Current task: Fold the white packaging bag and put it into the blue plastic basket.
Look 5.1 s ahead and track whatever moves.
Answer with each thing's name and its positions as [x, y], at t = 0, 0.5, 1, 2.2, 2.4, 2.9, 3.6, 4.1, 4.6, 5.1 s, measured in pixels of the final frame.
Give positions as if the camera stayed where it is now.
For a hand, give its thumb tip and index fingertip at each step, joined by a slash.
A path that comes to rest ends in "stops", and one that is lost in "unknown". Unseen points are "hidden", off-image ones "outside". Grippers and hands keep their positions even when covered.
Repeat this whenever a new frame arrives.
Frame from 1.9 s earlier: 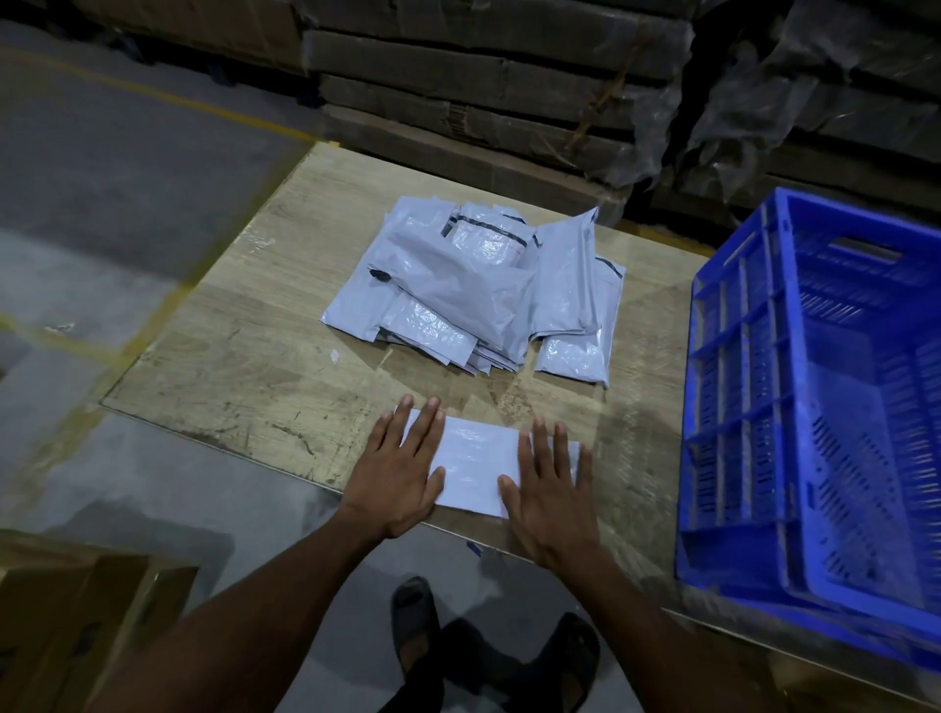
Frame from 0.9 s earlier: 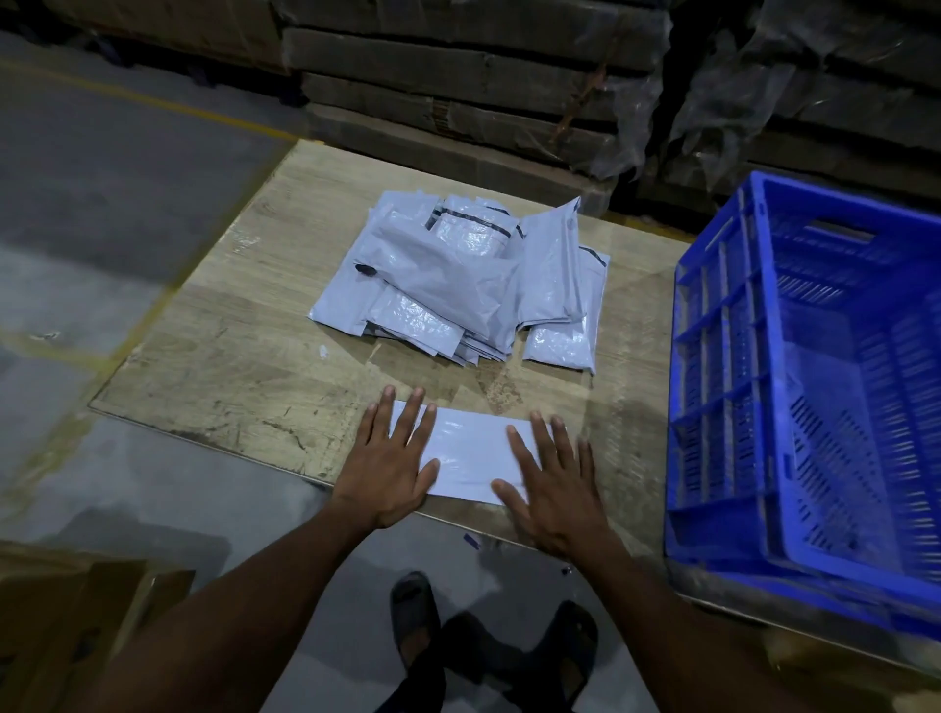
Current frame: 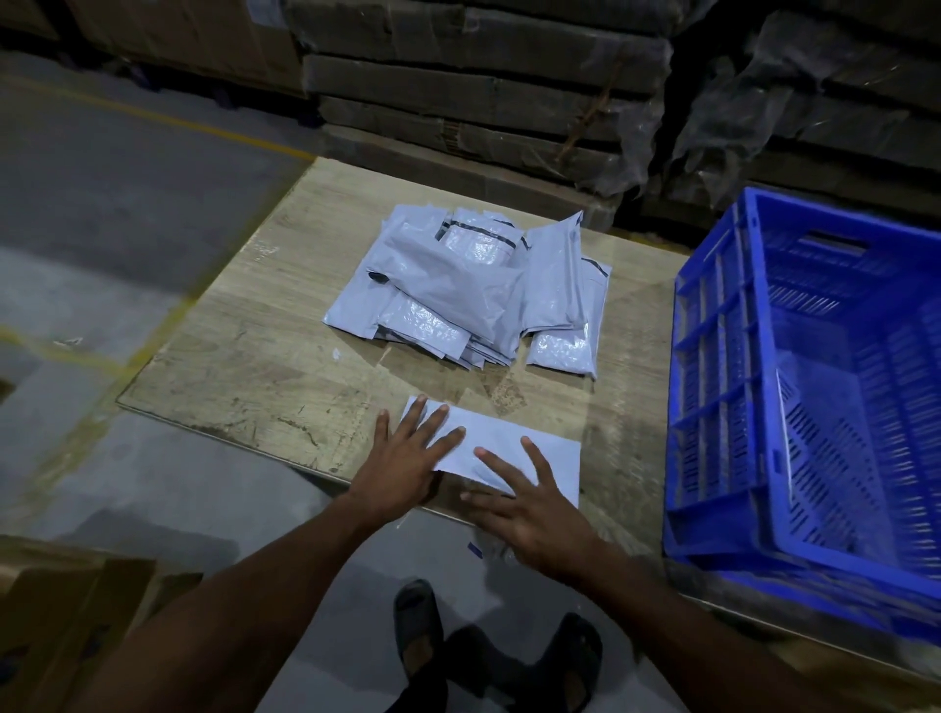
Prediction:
white packaging bag: [491, 451] [494, 422] [501, 457] [500, 451] [501, 448] [504, 451] [509, 455] [622, 371] [915, 340] [814, 427]
left hand: [419, 498]/[450, 435] [436, 459]/[406, 401] [439, 465]/[425, 414] [464, 463]/[461, 415] [464, 465]/[461, 415] [461, 462]/[451, 411] [441, 489]/[472, 441] [518, 475]/[493, 412] [609, 497]/[607, 423] [603, 496]/[612, 425]
right hand: [491, 509]/[468, 502] [532, 482]/[503, 467] [524, 457]/[512, 438] [525, 487]/[549, 436] [516, 474]/[548, 424] [511, 496]/[528, 438] [502, 507]/[489, 505] [634, 411]/[619, 388] [927, 364]/[913, 324] [826, 452]/[802, 432]

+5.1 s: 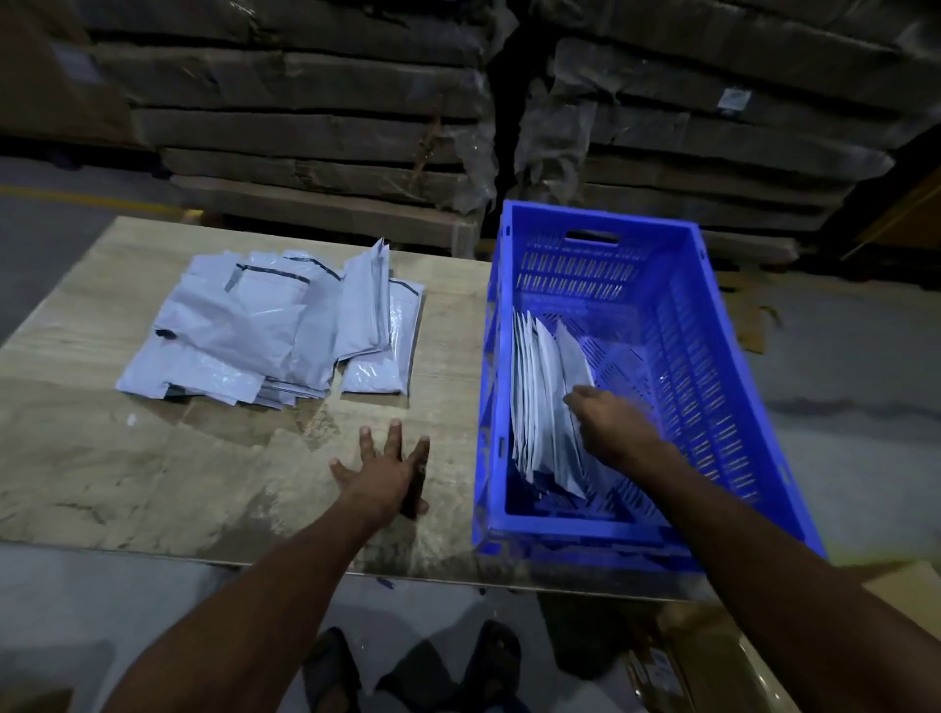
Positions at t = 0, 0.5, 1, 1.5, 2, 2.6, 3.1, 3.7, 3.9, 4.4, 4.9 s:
white packaging bag: [579, 404] [562, 411] [538, 389] hidden hidden hidden hidden hidden hidden hidden hidden
white packaging bag: [388, 350] [388, 350] [388, 350] [386, 347] [367, 402] [332, 479] [323, 479] [320, 497] stops
left hand: [419, 508]/[426, 437] [407, 502]/[426, 433] [343, 501]/[330, 473] [320, 484]/[313, 443] [310, 481]/[289, 431] [231, 527]/[274, 467] [217, 499]/[240, 454] [322, 487]/[324, 450] [324, 489]/[326, 449] [325, 491]/[326, 452] [327, 492]/[324, 462]
right hand: [595, 424]/[578, 410] [551, 411]/[554, 390] [408, 337]/[406, 324] [408, 407]/[386, 384] [342, 470]/[338, 460] [317, 485]/[342, 448] [333, 502]/[346, 471] [339, 484]/[346, 449] [340, 486]/[346, 450] [341, 489]/[345, 457] [339, 490]/[341, 463]

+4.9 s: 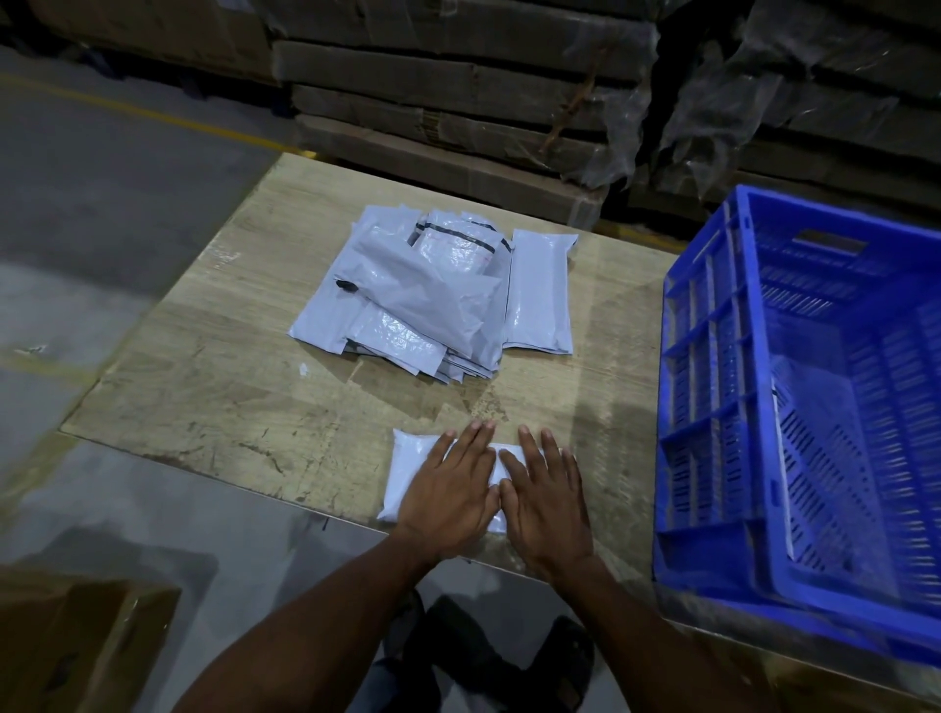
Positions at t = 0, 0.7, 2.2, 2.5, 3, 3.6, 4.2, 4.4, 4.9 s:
left hand: [494, 482]/[485, 447] [451, 489]/[434, 433] [484, 482]/[482, 450] [479, 495]/[474, 448] [467, 499]/[456, 444] [468, 499]/[457, 442] [414, 523]/[434, 460] [402, 518]/[441, 453] [435, 499]/[407, 434]
right hand: [509, 482]/[506, 452] [510, 483]/[506, 454] [505, 485]/[501, 456] [504, 492]/[504, 457] [493, 488]/[509, 445] [503, 492]/[513, 444] [504, 525]/[494, 468] [500, 553]/[471, 547] [547, 510]/[513, 491]

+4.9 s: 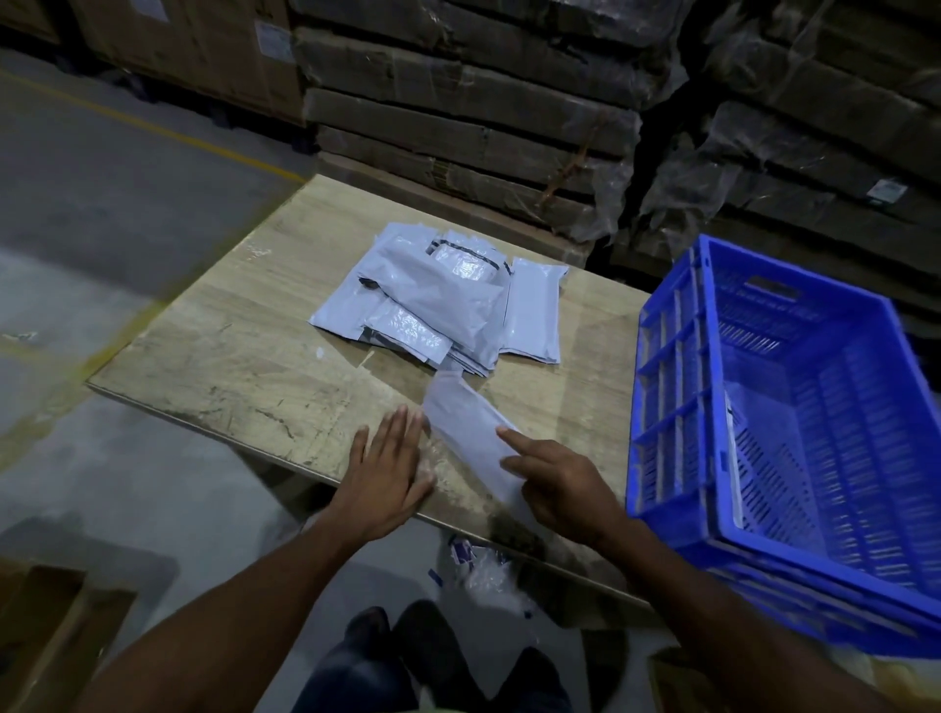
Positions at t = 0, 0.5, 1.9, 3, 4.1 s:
white packaging bag: [482, 445] [482, 461] [473, 468] [480, 471] [469, 469]
left hand: [433, 472]/[412, 413] [435, 460]/[425, 417] [496, 462]/[490, 431] [459, 477]/[444, 434] [490, 462]/[482, 430]
right hand: [533, 481]/[505, 462] [490, 496]/[476, 451] [513, 469]/[521, 437] [509, 477]/[511, 441] [514, 462]/[521, 428]

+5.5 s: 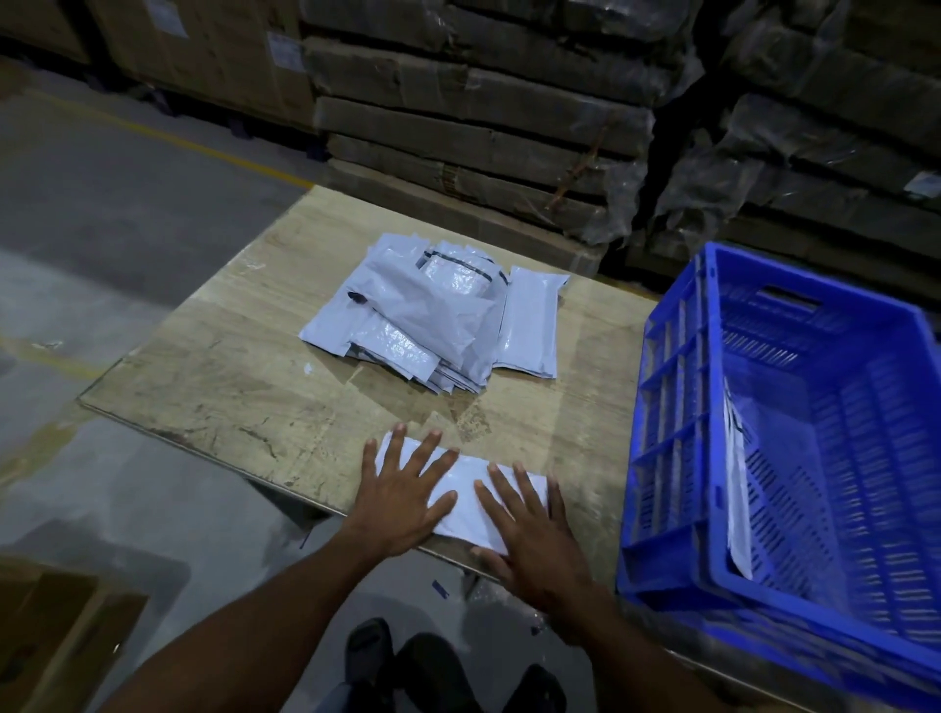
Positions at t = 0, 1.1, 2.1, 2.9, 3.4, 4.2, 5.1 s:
white packaging bag: [462, 494] [573, 390] [768, 471] [745, 463] [755, 459] stops
white packaging bag: [531, 322] [531, 322] [531, 322] [531, 322] [531, 322] [531, 318] [505, 424]
left hand: [452, 491]/[450, 462] [495, 508]/[482, 445] [573, 499]/[568, 449] [573, 500]/[569, 448] [564, 490]/[545, 450] [471, 474]/[461, 433] [437, 482]/[453, 426]
right hand: [474, 545]/[485, 486] [583, 430]/[568, 396] [783, 500]/[763, 482] [716, 458]/[739, 425] [750, 394]/[760, 372] [540, 374]/[534, 357] [460, 480]/[468, 466]

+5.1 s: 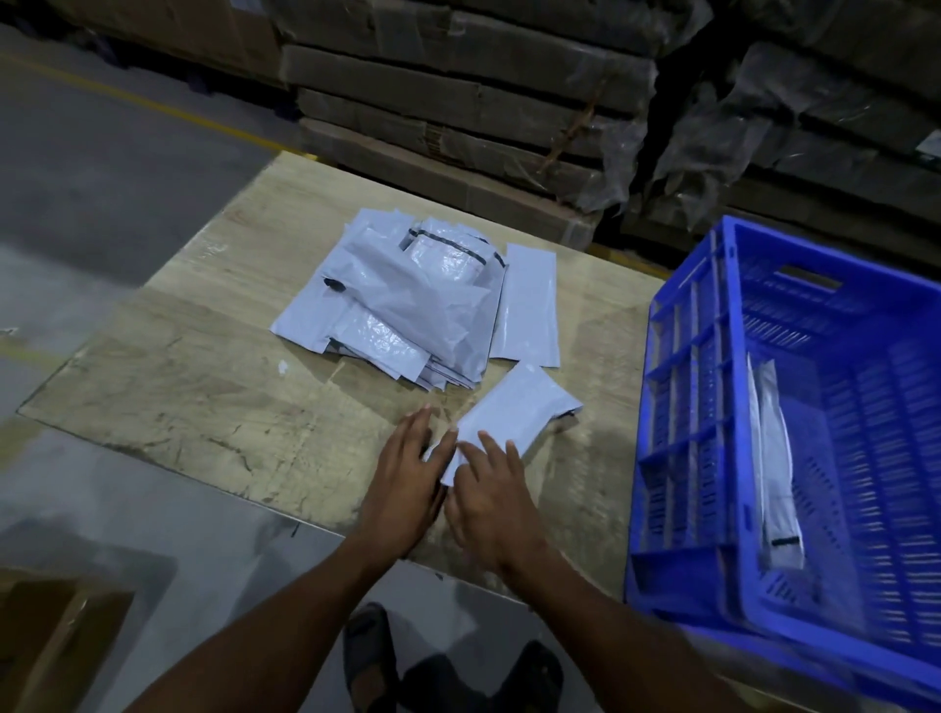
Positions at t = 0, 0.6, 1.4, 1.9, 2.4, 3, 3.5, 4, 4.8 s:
white packaging bag: [504, 423] [455, 477] stops
left hand: [431, 487]/[448, 428] [332, 486]/[400, 440] [446, 485]/[444, 440] [445, 487]/[443, 440] [445, 491]/[441, 443] [405, 488]/[392, 434] [403, 488]/[390, 433] [468, 479]/[472, 445] [404, 490]/[392, 435]
right hand: [457, 489]/[464, 471] [474, 544]/[459, 485] [461, 488]/[466, 446] [461, 488]/[467, 447] [461, 495]/[487, 448] [460, 489]/[491, 442] [464, 499]/[484, 449] [468, 498]/[472, 455] [437, 499]/[441, 456]

